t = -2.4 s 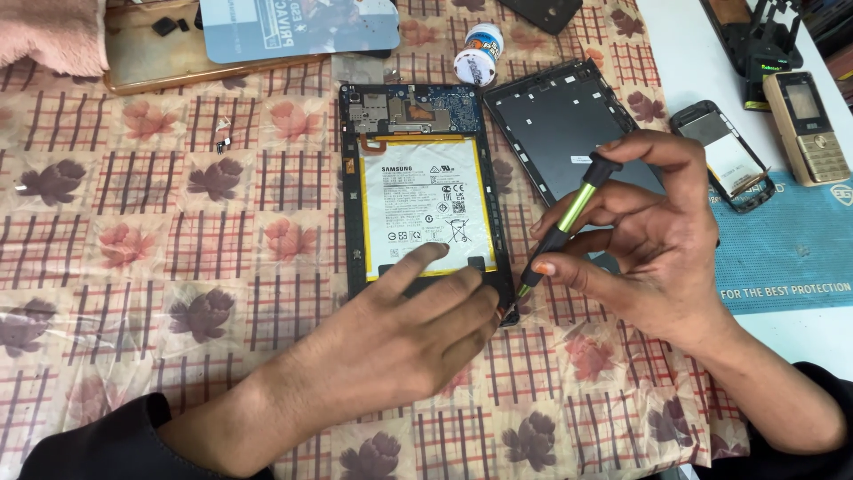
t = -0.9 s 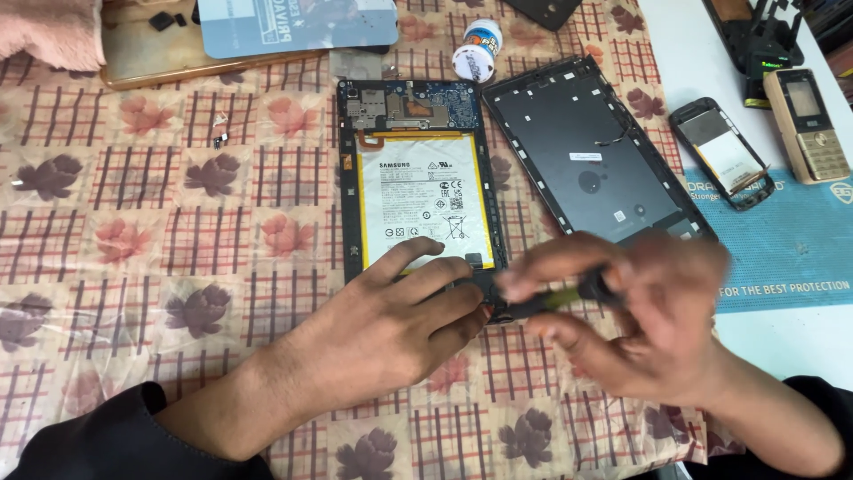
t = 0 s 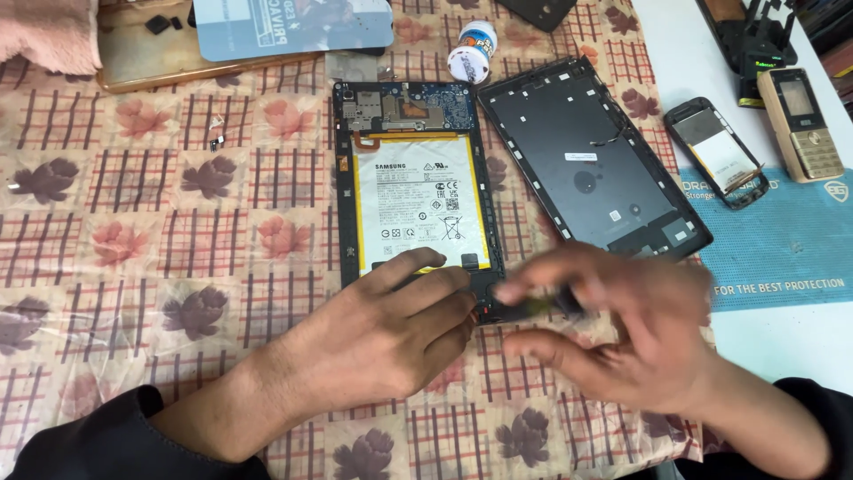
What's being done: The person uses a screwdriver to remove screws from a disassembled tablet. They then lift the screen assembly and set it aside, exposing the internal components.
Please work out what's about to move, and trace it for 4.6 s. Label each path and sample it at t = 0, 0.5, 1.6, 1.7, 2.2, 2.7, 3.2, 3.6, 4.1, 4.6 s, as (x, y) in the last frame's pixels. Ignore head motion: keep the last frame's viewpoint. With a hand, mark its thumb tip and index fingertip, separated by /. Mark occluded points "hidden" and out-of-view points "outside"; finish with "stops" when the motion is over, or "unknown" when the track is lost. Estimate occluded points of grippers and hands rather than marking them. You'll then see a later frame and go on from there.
black and green screwdriver: (536, 305) (690, 180) (695, 173) (697, 172) (680, 182) (692, 169) (563, 224) (530, 276) (523, 284) (549, 276)
left hand: (452, 344)/(447, 329) (433, 348)/(444, 318) (443, 338)/(475, 291) (441, 337)/(466, 298) (440, 335)/(460, 295) (440, 339)/(446, 311) (434, 340)/(440, 317) (436, 339)/(436, 316) (440, 339)/(442, 312) (442, 340)/(449, 311)
right hand: (524, 358)/(560, 285) (687, 190)/(750, 88) (690, 185)/(755, 88) (694, 182)/(760, 84) (678, 194)/(720, 106) (689, 181)/(765, 83) (560, 242)/(655, 160) (522, 294)/(597, 214) (519, 310)/(592, 242) (542, 297)/(633, 223)

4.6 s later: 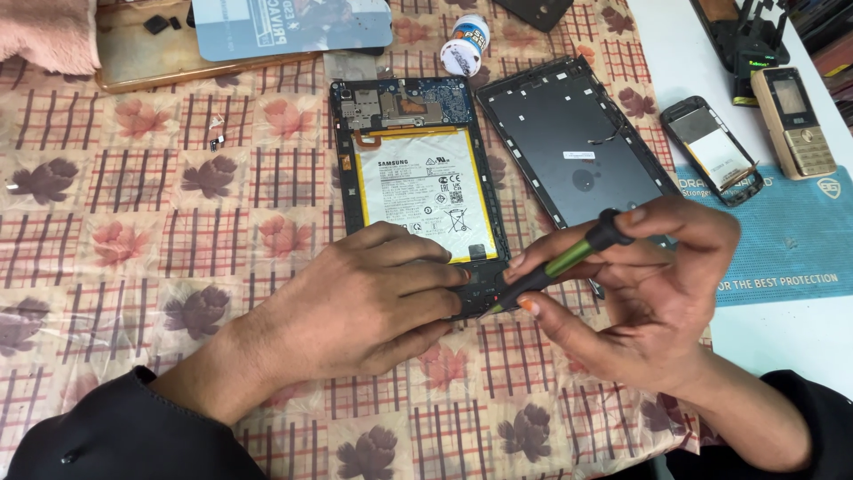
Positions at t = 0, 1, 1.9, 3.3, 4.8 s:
black and green screwdriver: (545, 273) (519, 290) (558, 254) (549, 261) (534, 275)
left hand: (440, 338)/(447, 309) (423, 344)/(454, 311) (430, 339)/(449, 307) (431, 338)/(448, 309) (418, 344)/(441, 319)
right hand: (539, 294)/(628, 220) (517, 317)/(587, 248) (552, 271)/(628, 202) (543, 281)/(624, 208) (540, 304)/(601, 237)

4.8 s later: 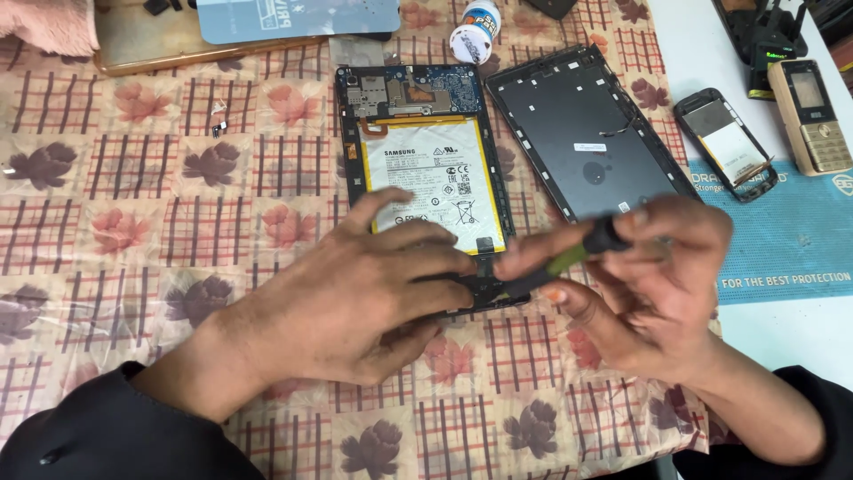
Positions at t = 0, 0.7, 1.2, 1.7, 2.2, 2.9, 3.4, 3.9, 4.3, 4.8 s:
black and green screwdriver: (549, 269) (567, 294) (548, 293) (676, 200) (716, 184) (721, 168) (718, 166) (514, 263) (525, 276) (493, 306)
left hand: (426, 336)/(450, 312) (419, 349)/(473, 269) (443, 337)/(467, 264) (411, 339)/(460, 279) (434, 329)/(467, 277) (419, 325)/(469, 280) (422, 331)/(471, 267) (427, 324)/(473, 254) (421, 322)/(471, 260) (404, 344)/(472, 256)
right hand: (554, 299)/(622, 232) (548, 322)/(628, 257) (547, 327)/(612, 259) (656, 228)/(762, 124) (714, 202)/(781, 105) (710, 188)/(779, 98) (696, 183)/(814, 87) (509, 283)/(599, 203) (518, 298)/(609, 226) (489, 328)/(565, 269)

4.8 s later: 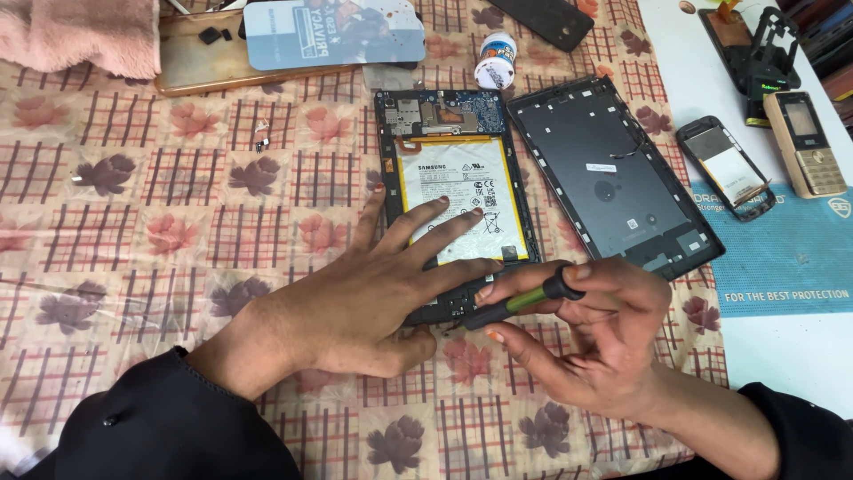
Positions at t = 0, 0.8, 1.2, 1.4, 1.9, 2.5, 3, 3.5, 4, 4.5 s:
black and green screwdriver: (509, 305) (545, 273) (545, 275) (545, 275) (547, 278) (538, 295) (537, 294) (519, 293) (534, 303) (511, 302)
left hand: (423, 346)/(486, 263) (418, 346)/(483, 270) (418, 348)/(487, 271) (418, 348)/(490, 269) (417, 345)/(486, 270) (451, 306)/(490, 263) (455, 321)/(490, 261) (450, 308)/(486, 258) (380, 198)/(428, 176) (392, 191)/(427, 168)
right hand: (504, 329)/(577, 269) (539, 291)/(621, 230) (539, 293)/(620, 234) (537, 296)/(617, 234) (542, 297)/(625, 240) (532, 312)/(609, 259) (527, 316)/(618, 268) (524, 316)/(582, 259) (517, 319)/(589, 264) (509, 332)/(555, 275)

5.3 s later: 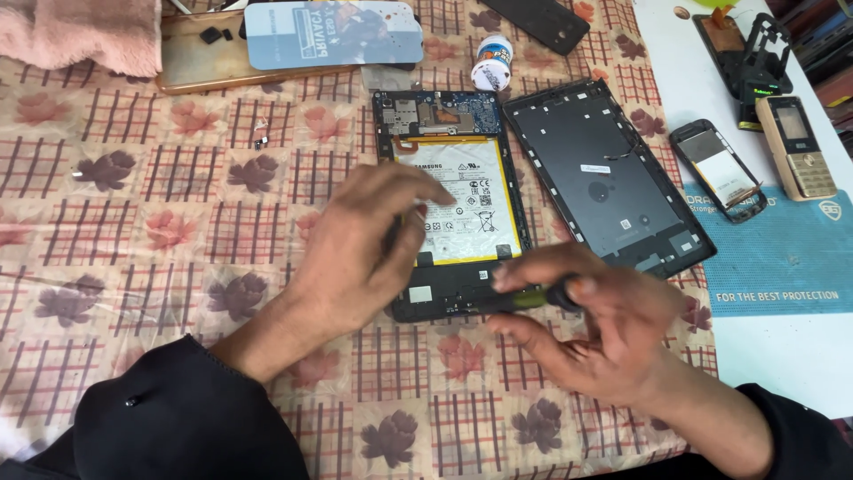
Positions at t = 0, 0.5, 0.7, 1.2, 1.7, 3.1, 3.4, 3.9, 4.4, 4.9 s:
black and green screwdriver: (517, 301) (514, 293) (511, 302) (802, 132) (785, 119) (593, 246) (581, 246) (544, 280) (550, 284) (553, 286)
opened Samsung tablet with exposed battery: (452, 203) (454, 202) (455, 204) (462, 203) (442, 209) (424, 326) (424, 343) stops
left hand: (404, 220)/(438, 206) (445, 278)/(458, 255) (454, 293)/(455, 267) (480, 339)/(501, 274) (513, 349)/(505, 303) (467, 416)/(527, 284) (341, 135)/(379, 89) (321, 206)/(346, 192) (339, 240)/(374, 201) (344, 240)/(374, 204)
right hand: (502, 325)/(561, 268) (499, 317)/(555, 258) (494, 333)/(546, 275) (811, 140)/(783, 153) (795, 127)/(831, 99) (596, 205)/(610, 148) (594, 203)/(597, 159) (532, 244)/(523, 206) (529, 239)/(514, 211) (528, 244)/(514, 213)

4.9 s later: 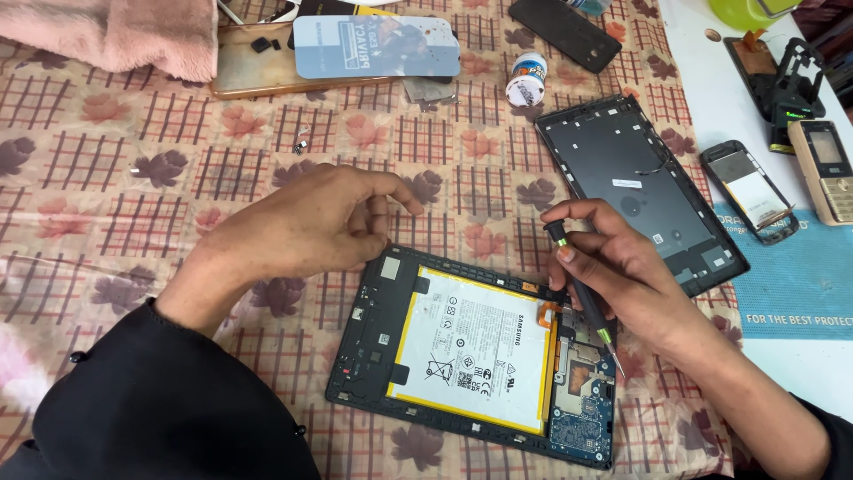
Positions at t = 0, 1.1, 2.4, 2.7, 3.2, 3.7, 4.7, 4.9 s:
black and green screwdriver: (586, 295) (587, 298) (587, 296) (588, 296) (588, 297) (594, 276) (690, 247) (694, 252)
opened Samsung tablet with exposed battery: (475, 352) (476, 354) (465, 366) (458, 372) (454, 371) (465, 367) (508, 356) (510, 354)
left hand: (382, 243)/(411, 210) (411, 317)/(427, 216) (344, 364)/(442, 245) (345, 365)/(442, 251) (348, 374)/(445, 260) (479, 403)/(523, 269) (476, 456)/(532, 323) (478, 453)/(527, 333)
right hand: (561, 252)/(547, 222) (560, 253)/(543, 223) (560, 254)/(543, 225) (560, 254)/(543, 225) (559, 254)/(541, 226) (592, 230)/(596, 193) (679, 266)/(762, 193) (679, 267)/(772, 200)

